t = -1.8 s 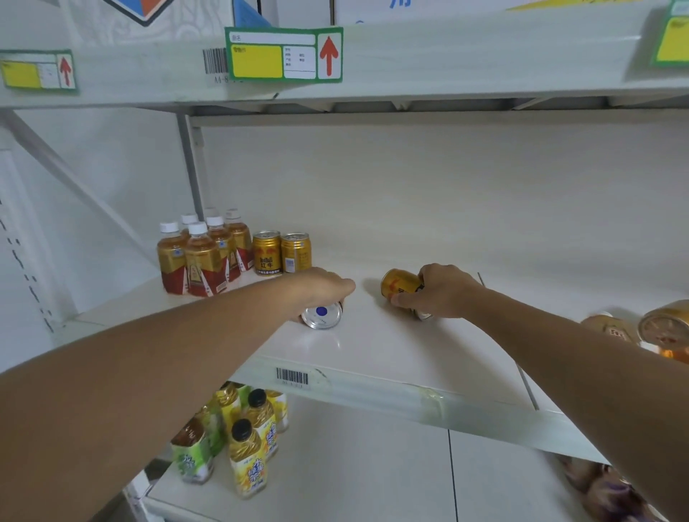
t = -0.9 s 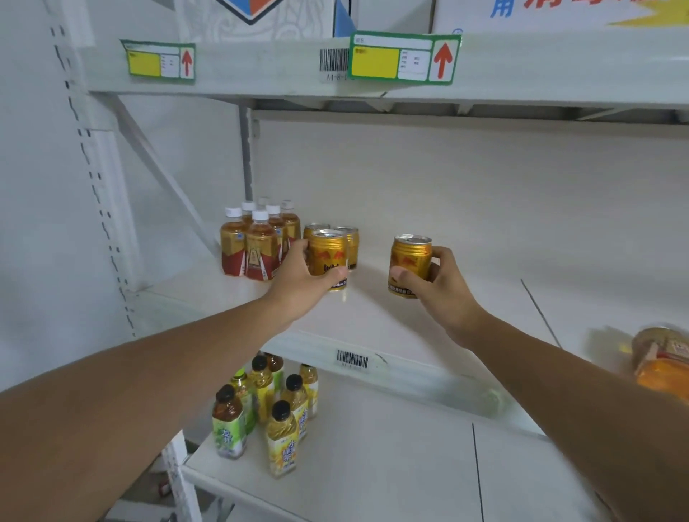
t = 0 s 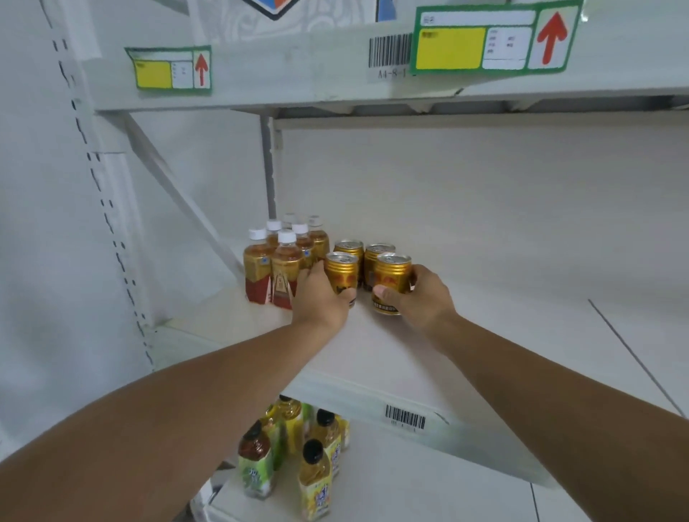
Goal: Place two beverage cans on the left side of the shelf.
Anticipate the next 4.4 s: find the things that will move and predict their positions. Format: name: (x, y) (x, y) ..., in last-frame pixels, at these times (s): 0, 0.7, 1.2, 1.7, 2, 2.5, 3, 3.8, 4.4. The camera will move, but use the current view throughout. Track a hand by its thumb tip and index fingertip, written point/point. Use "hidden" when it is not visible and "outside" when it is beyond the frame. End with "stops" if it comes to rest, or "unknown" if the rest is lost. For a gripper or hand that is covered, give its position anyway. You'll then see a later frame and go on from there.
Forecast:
gold Red Bull can: (392, 283) (373, 279) stops
left hand: (354, 288)/(336, 268) (342, 284)/(318, 253) (345, 283)/(312, 252) (341, 293)/(331, 264) (417, 320)/(402, 314) (618, 397)/(543, 333) outside/(674, 341) outside outside
right hand: (377, 285)/(395, 273) (356, 286)/(376, 272) (355, 286)/(376, 272) (401, 301)/(427, 284) (499, 328)/(507, 311) outside/(678, 381) outside outside outside

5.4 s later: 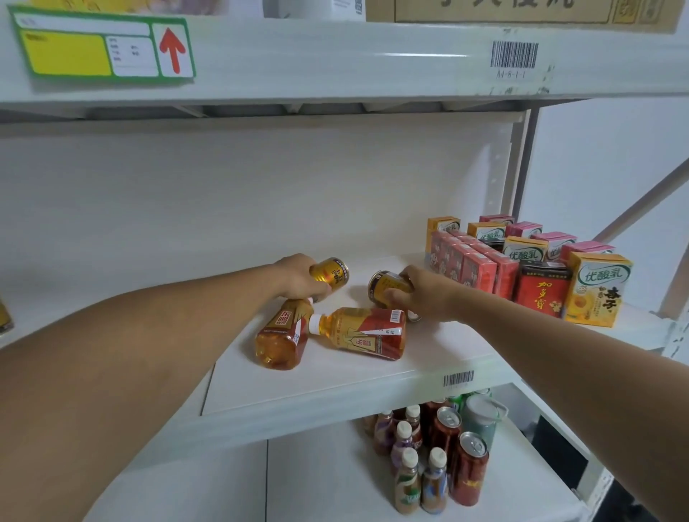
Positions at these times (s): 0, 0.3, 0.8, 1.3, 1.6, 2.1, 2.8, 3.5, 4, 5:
gold Red Bull can: (327, 276) (278, 280) (169, 303) (16, 354) outside outside outside outside outside outside
gold Red Bull can: (392, 293) (375, 285) (283, 282) (133, 323) (69, 334) (21, 333) outside outside outside outside
left hand: (326, 295)/(320, 287) (280, 291)/(270, 280) (169, 315)/(159, 300) (17, 332)/(10, 325) outside outside outside outside outside outside
right hand: (387, 291)/(400, 283) (366, 283)/(381, 275) (269, 284)/(286, 274) (111, 330)/(137, 305) (46, 349)/(68, 302) outside/(27, 300) outside outside outside outside

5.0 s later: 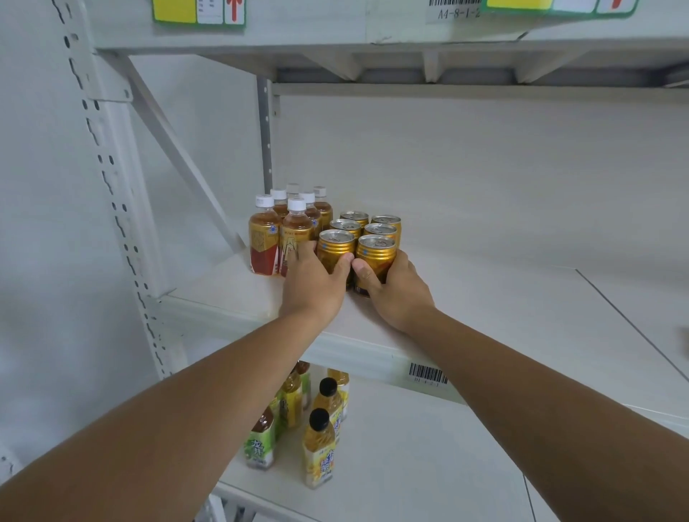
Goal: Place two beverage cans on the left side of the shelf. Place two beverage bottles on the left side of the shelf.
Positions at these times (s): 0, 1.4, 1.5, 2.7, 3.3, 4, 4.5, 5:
amber tea bottle with white cap: outside outside outside outside (541, 301) (284, 261) (231, 255) (245, 248)
amber tea bottle with white cap: hidden outside outside outside outside (393, 263) (294, 260) (275, 255)
left hand: (346, 250)/(320, 240) outside outside outside (576, 325)/(532, 266) (310, 283)/(265, 230) (250, 269)/(217, 230) (245, 267)/(245, 228)
right hand: (355, 257)/(385, 245) outside outside outside outside/(650, 289) (383, 257)/(376, 261) (283, 259)/(289, 253) (268, 256)/(286, 247)

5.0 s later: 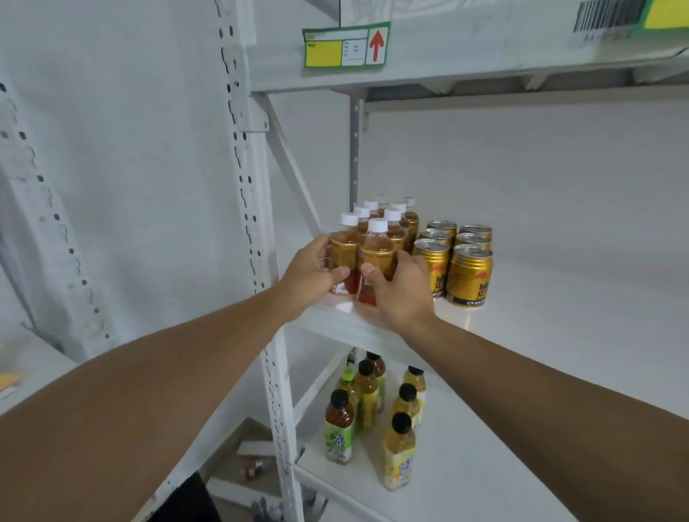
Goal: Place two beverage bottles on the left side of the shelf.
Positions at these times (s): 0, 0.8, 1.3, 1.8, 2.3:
left hand: (345, 273)/(346, 237) (345, 276)/(353, 242) (351, 280)/(353, 245) (348, 283)/(351, 251) (346, 291)/(351, 248)
right hand: (369, 263)/(382, 255) (370, 260)/(400, 246) (373, 262)/(391, 255) (373, 268)/(388, 266) (373, 267)/(389, 265)

